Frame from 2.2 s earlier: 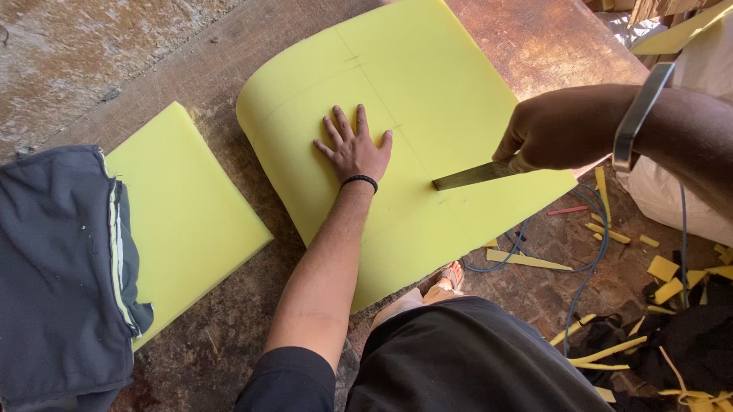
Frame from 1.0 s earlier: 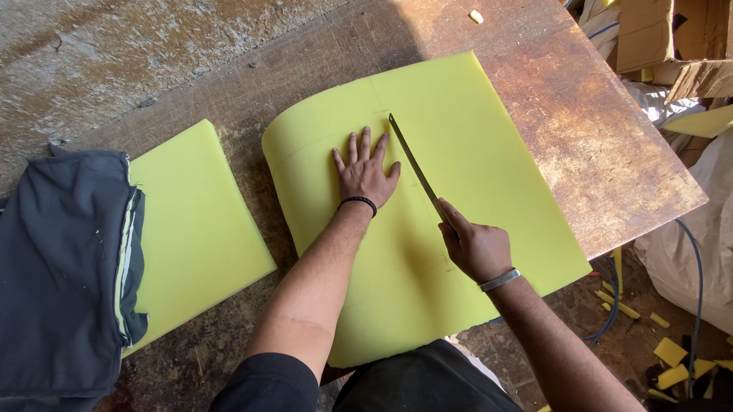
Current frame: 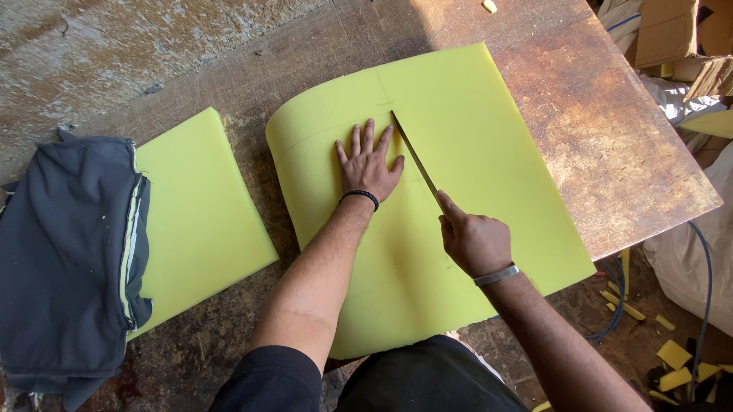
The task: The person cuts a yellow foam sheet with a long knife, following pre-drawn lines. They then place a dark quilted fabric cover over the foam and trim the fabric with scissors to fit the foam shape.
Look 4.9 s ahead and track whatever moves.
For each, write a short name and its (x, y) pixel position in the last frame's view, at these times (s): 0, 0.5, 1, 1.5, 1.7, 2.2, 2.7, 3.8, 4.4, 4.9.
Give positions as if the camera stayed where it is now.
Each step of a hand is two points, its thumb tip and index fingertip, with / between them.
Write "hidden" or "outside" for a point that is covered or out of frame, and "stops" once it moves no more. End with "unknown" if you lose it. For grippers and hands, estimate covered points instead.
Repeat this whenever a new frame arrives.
curved yellow foam sheet with drawn lines: (424, 195) (423, 197) (422, 196) (424, 199) (426, 199) (420, 194) (415, 193) (408, 194) (408, 192) (411, 180)
long flat metal knife blade: (419, 165) (422, 163) (428, 168) (427, 175) (435, 188) (435, 192) (435, 198) (451, 244) (456, 259) (463, 262)
left hand: (399, 160)/(387, 127) (401, 159)/(389, 126) (400, 159)/(388, 126) (398, 159)/(388, 127) (400, 159)/(389, 127) (401, 156)/(389, 123) (401, 156)/(389, 123) (411, 198)/(398, 161) (409, 204)/(399, 169) (418, 219)/(404, 181)
right hand: (447, 225)/(442, 199) (450, 211)/(445, 191) (456, 211)/(450, 192) (455, 211)/(444, 193) (458, 217)/(450, 197) (460, 229)/(452, 207) (468, 241)/(459, 221) (477, 275)/(466, 252) (484, 289)/(472, 264) (494, 301)/(483, 278)

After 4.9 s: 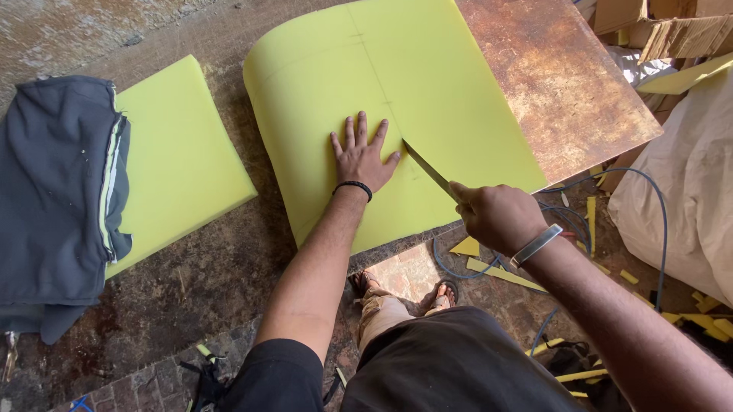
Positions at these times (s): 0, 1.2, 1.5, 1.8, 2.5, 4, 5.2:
curved yellow foam sheet with drawn lines: (389, 117) (383, 124) (389, 126) (394, 120) (403, 124) (399, 128) (394, 131)
long flat metal knife blade: (435, 175) (461, 106) (440, 114) (432, 128) (421, 138) (413, 135) (443, 171)
left hand: (396, 154)/(383, 119) (394, 160)/(379, 124) (395, 163)/(377, 131) (392, 172)/(376, 146) (389, 122)/(384, 112) (385, 125)/(384, 112) (380, 122)/(385, 101)
right hand: (463, 208)/(453, 190) (494, 165)/(496, 152) (463, 174)/(463, 169) (452, 173)/(455, 151) (443, 185)/(443, 155) (435, 170)/(427, 144) (461, 182)/(446, 167)

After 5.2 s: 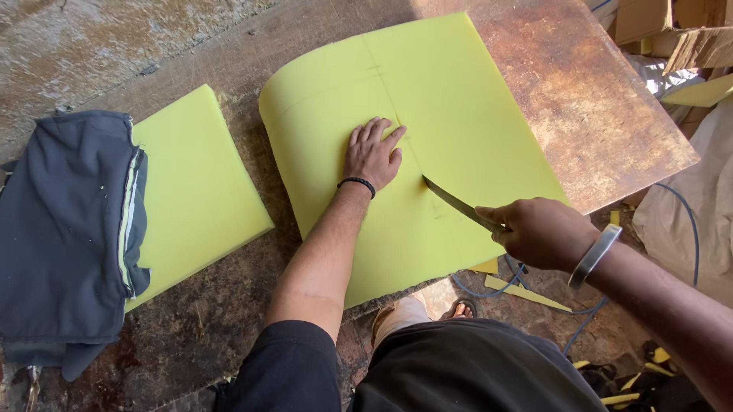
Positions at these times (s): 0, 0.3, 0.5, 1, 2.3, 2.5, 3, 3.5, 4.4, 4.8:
curved yellow foam sheet with drawn lines: (408, 154) (404, 152) (404, 147) (405, 148) (409, 146) (414, 151) (409, 148) (420, 138) (401, 114) (375, 129)
long flat metal knife blade: (463, 207) (467, 202) (471, 194) (484, 236) (484, 194) (482, 191) (495, 129) (394, 49) (528, 120) (514, 132)
left hand: (393, 146)/(398, 123) (393, 146)/(396, 121) (408, 169)/(398, 135) (412, 192)/(409, 189) (416, 196)/(417, 193) (419, 195)/(420, 193) (440, 231)/(423, 187) (472, 267)/(463, 193) (303, 152)/(304, 123) (384, 160)/(371, 133)
right hand: (483, 221)/(465, 202) (494, 211)/(473, 194) (520, 205)/(490, 191) (456, 223)/(450, 192) (457, 196)/(461, 202) (462, 199)/(467, 202) (473, 122)/(474, 116) (396, 57)/(398, 52) (519, 106)/(519, 112) (489, 116)/(483, 117)

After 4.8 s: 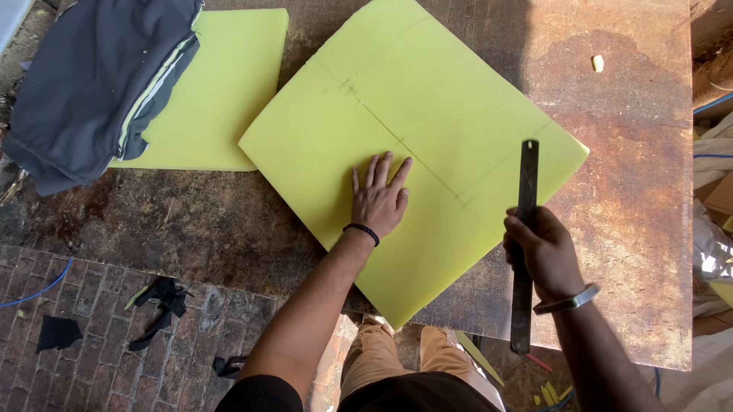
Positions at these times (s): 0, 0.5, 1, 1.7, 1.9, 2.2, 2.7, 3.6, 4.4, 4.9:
long flat metal knife blade: (525, 245) (448, 186) (459, 181) (451, 175) (447, 175) (462, 186) (465, 194) (466, 200) (463, 106) (444, 112)
left hand: (402, 190)/(405, 159) (407, 190)/(406, 166) (406, 186)/(406, 163) (407, 188)/(408, 160) (406, 190)/(406, 161) (406, 190)/(408, 162) (403, 189)/(414, 158) (403, 185)/(411, 156) (426, 211)/(439, 182) (429, 202)/(436, 180)
right hand: (511, 215)/(508, 212) (474, 232)/(470, 219) (509, 232)/(492, 199) (488, 206)/(463, 174) (498, 209)/(475, 180) (512, 219)/(492, 188) (514, 221)/(493, 191) (506, 199)/(507, 200) (487, 159)/(502, 148) (446, 169)/(477, 147)

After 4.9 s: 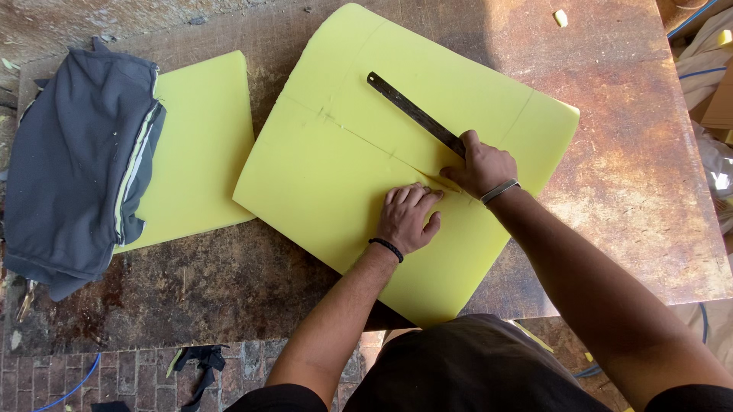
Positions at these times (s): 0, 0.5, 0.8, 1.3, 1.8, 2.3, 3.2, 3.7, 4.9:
long flat metal knife blade: (424, 120) (421, 119) (434, 118) (413, 170) (410, 170) (412, 173) (443, 190) (470, 203) (466, 192)
left hand: (434, 213)/(434, 188) (428, 199)/(423, 190) (410, 194)/(408, 170) (380, 182)/(365, 159) stops
right hand: (441, 175)/(465, 146) (444, 175)/(465, 144) (455, 164)/(462, 159) (466, 196)/(453, 180) (445, 191)/(435, 176) (462, 194)/(452, 180) (488, 213)/(482, 201) (513, 219)/(505, 209) (514, 194)/(517, 186)

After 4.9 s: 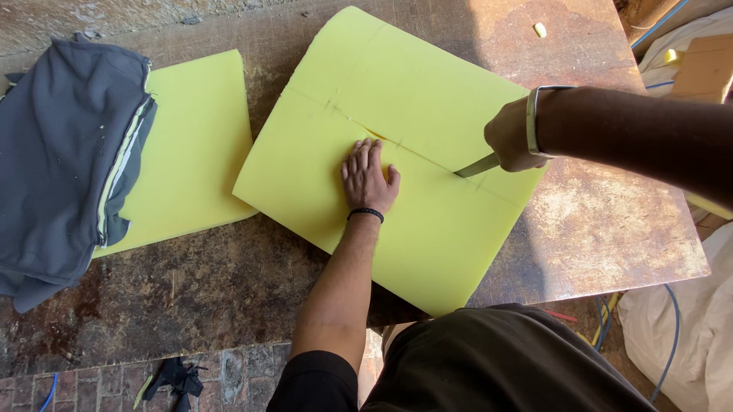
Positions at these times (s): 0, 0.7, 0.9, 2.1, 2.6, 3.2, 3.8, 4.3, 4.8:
curved yellow foam sheet with drawn lines: (401, 156) (402, 155) (401, 154) (399, 157) (404, 155) (403, 147) (409, 150) (474, 150) (566, 145)
long flat metal knife blade: (481, 165) (499, 172) (491, 176) (474, 170) (427, 132) (417, 141) (449, 145) (543, 67) (628, 112)
left hand: (388, 167)/(374, 142) (389, 166)/(374, 141) (410, 171)/(399, 141) (436, 181)/(431, 150) (373, 152)/(360, 132) (370, 151)/(357, 133) (331, 134)/(281, 110) (402, 233)/(360, 225) (476, 139)/(448, 100)
right hand: (528, 161)/(527, 156) (559, 167)/(538, 169) (546, 188)/(537, 183) (510, 158)/(510, 153) (473, 148)/(455, 128) (484, 155)/(448, 138) (467, 193)/(463, 197) (564, 117)/(568, 115) (600, 168)/(601, 167)

